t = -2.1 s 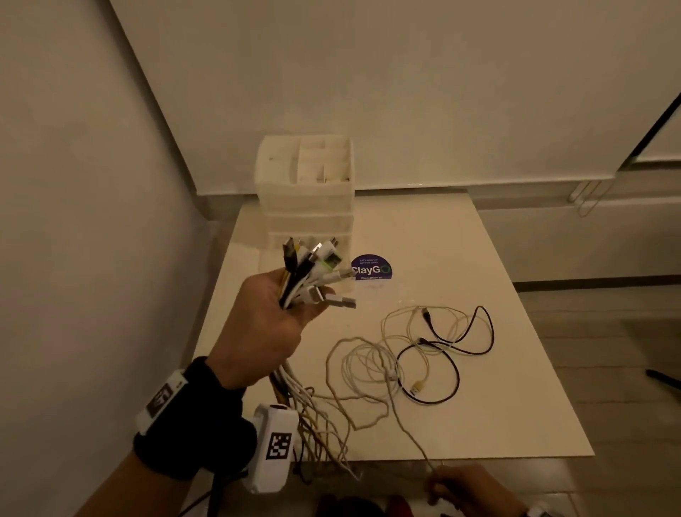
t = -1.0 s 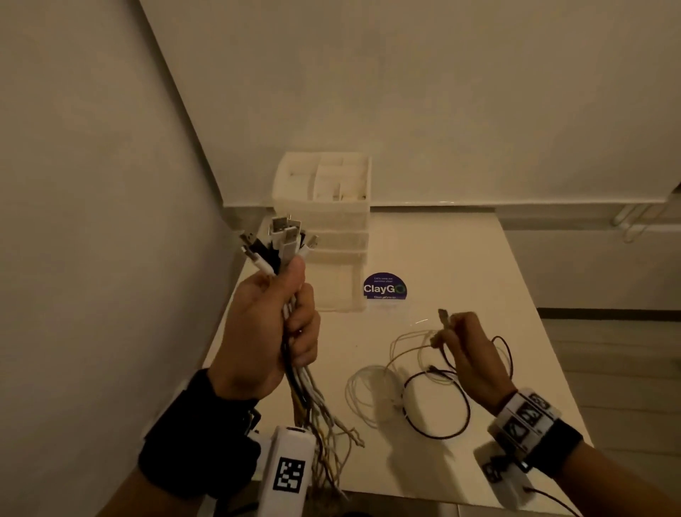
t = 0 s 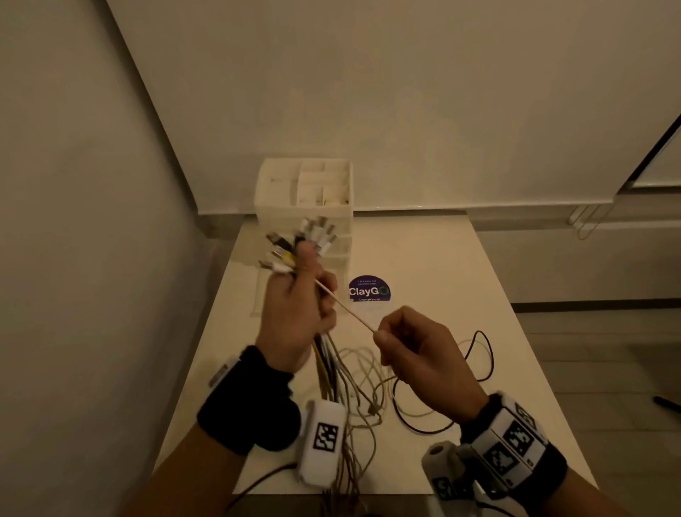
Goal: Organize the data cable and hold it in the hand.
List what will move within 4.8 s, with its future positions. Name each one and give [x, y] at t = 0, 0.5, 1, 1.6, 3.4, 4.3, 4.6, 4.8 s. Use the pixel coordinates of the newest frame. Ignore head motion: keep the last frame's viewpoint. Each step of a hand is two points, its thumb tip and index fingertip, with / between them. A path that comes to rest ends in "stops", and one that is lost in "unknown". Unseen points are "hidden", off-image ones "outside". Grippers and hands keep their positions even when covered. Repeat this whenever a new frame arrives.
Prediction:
bundle of data cables: [327, 360] [239, 330] [370, 292] [278, 324] [216, 434] [283, 394] [308, 351] [324, 341]
off-white data cable: [351, 311] [328, 327] [397, 331] [367, 251] outside hidden hidden hidden
thin white data cable: [364, 375] [364, 375] [364, 375] [364, 375] [364, 375] [369, 387] [396, 364] [403, 341]
left hand: [310, 245]/[328, 285] [143, 199]/[192, 237] [397, 297]/[395, 288] [271, 204]/[265, 243] [224, 334]/[233, 317] [289, 297]/[283, 304] [313, 256]/[314, 279] [337, 243]/[334, 269]
right hand: [376, 335]/[381, 340] [400, 358]/[412, 373] [395, 303]/[402, 330] [423, 309]/[427, 332] [451, 469]/[437, 482] [391, 390]/[380, 388] [423, 305]/[413, 303] [417, 276]/[396, 257]

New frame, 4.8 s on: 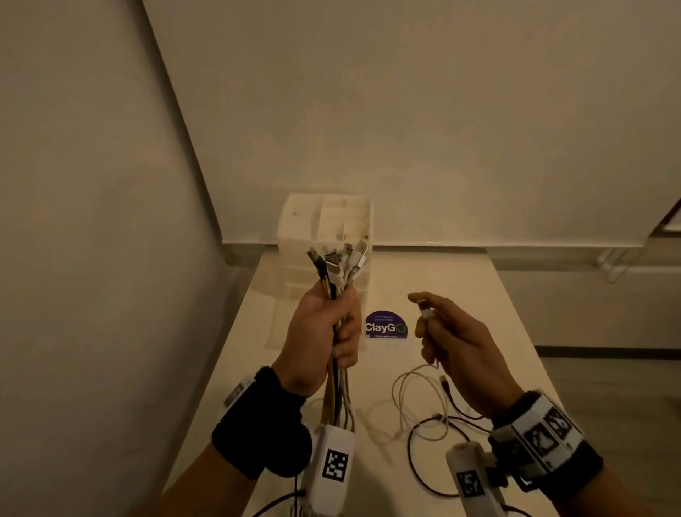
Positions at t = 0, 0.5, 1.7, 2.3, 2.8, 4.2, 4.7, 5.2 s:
bundle of data cables: [337, 386] [374, 388] [351, 388] [335, 365] [293, 341] hidden hidden hidden
thin white data cable: [419, 400] [409, 402] [434, 362] [394, 324] [348, 323] hidden hidden hidden
left hand: [354, 285]/[350, 312] [400, 288]/[393, 313] [412, 315]/[409, 319] [366, 268]/[355, 293] [277, 236]/[274, 257] unknown
right hand: [434, 320]/[413, 299] [406, 303]/[415, 300] [438, 340]/[445, 373] [427, 360]/[419, 384] [420, 410]/[413, 424] unknown

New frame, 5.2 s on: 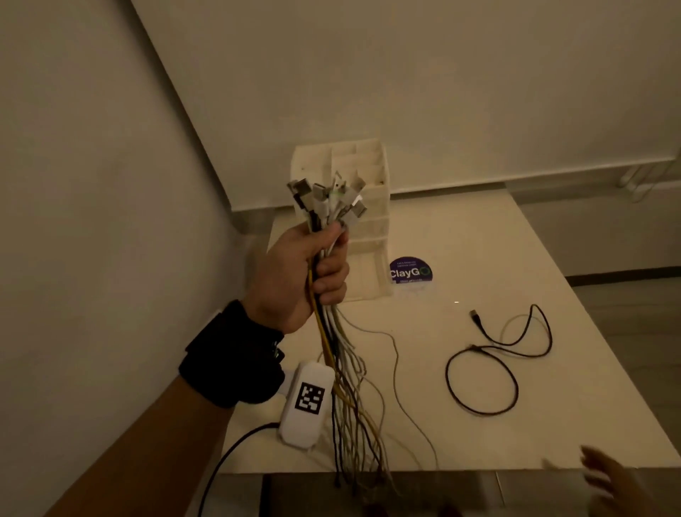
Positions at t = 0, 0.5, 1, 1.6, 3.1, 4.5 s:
bundle of data cables: hidden [348, 357] [354, 330] [397, 339] [447, 336] [386, 345]
black data cable: [495, 354] [495, 354] [495, 354] [495, 354] [453, 347] [439, 292]

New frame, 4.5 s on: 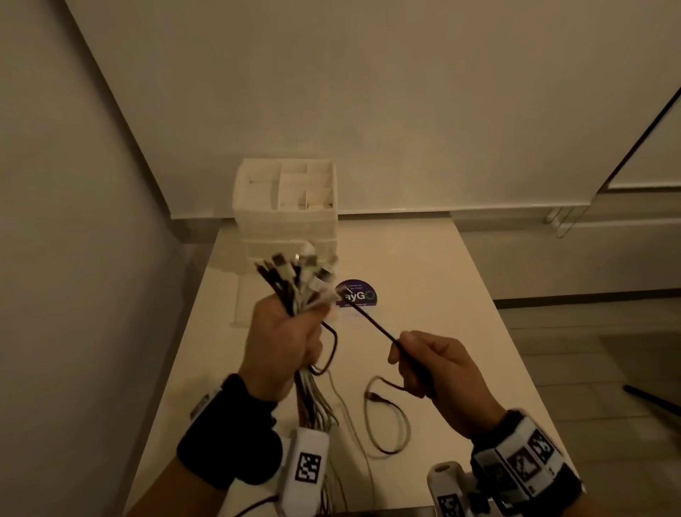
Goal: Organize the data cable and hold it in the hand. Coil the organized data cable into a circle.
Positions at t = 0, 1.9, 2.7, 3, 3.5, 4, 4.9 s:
bundle of data cables: [309, 400] [291, 414] [244, 385] [195, 359] [216, 405] [247, 412] outside
black data cable: [378, 327] [321, 468] hidden hidden hidden hidden hidden
left hand: [329, 306]/[323, 323] [301, 294]/[296, 321] [164, 209]/[170, 264] outside outside [156, 151]/[169, 220] [62, 330]/outside
right hand: [399, 332]/[392, 365] [393, 495]/[395, 410] [232, 447]/[265, 459] [247, 463]/[282, 483] [284, 493]/[326, 510] [256, 479]/[291, 343] outside

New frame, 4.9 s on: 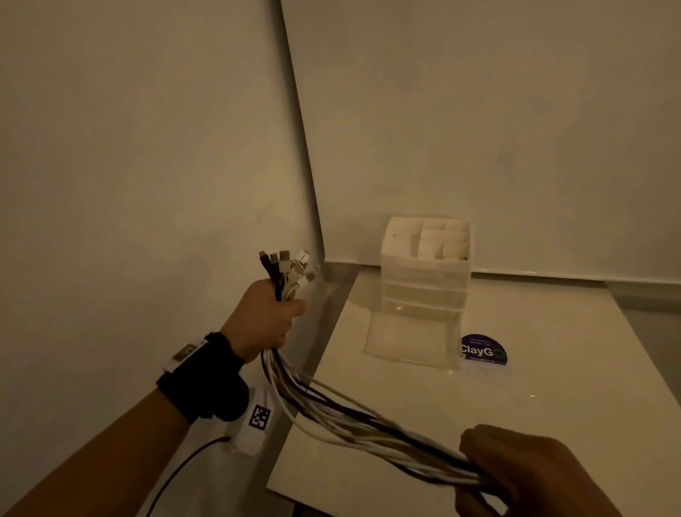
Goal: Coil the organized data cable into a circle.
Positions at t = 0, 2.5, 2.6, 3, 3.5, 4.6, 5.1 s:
bundle of data cables: [346, 421] [541, 299] [520, 283] [452, 273] [444, 299] [467, 315] [473, 277]
left hand: [304, 303]/[282, 302] [511, 248]/[506, 248] [496, 232]/[489, 235] [432, 214]/[431, 209] [428, 236]/[429, 220] [448, 252]/[449, 237] [450, 213]/[457, 212]

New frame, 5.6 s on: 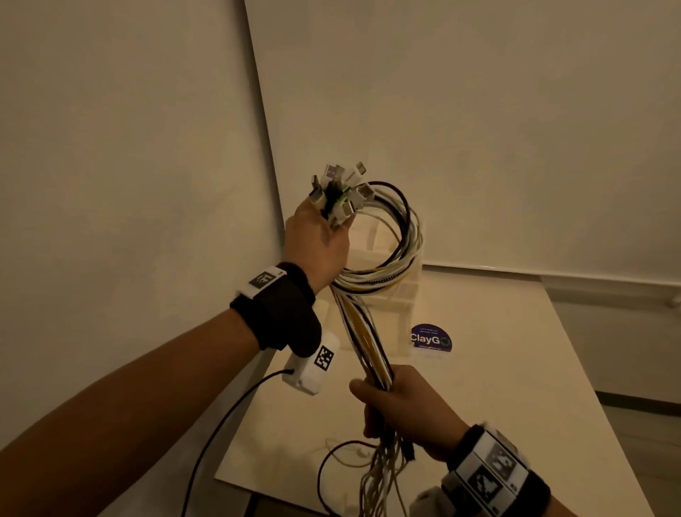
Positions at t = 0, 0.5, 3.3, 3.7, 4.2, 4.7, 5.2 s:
bundle of data cables: [372, 267] [378, 317] hidden hidden [428, 285] [422, 258] [403, 224]
left hand: [350, 204]/[345, 193] [365, 266]/[360, 253] unknown
right hand: [355, 382]/[362, 395] [329, 427]/[346, 459] unknown

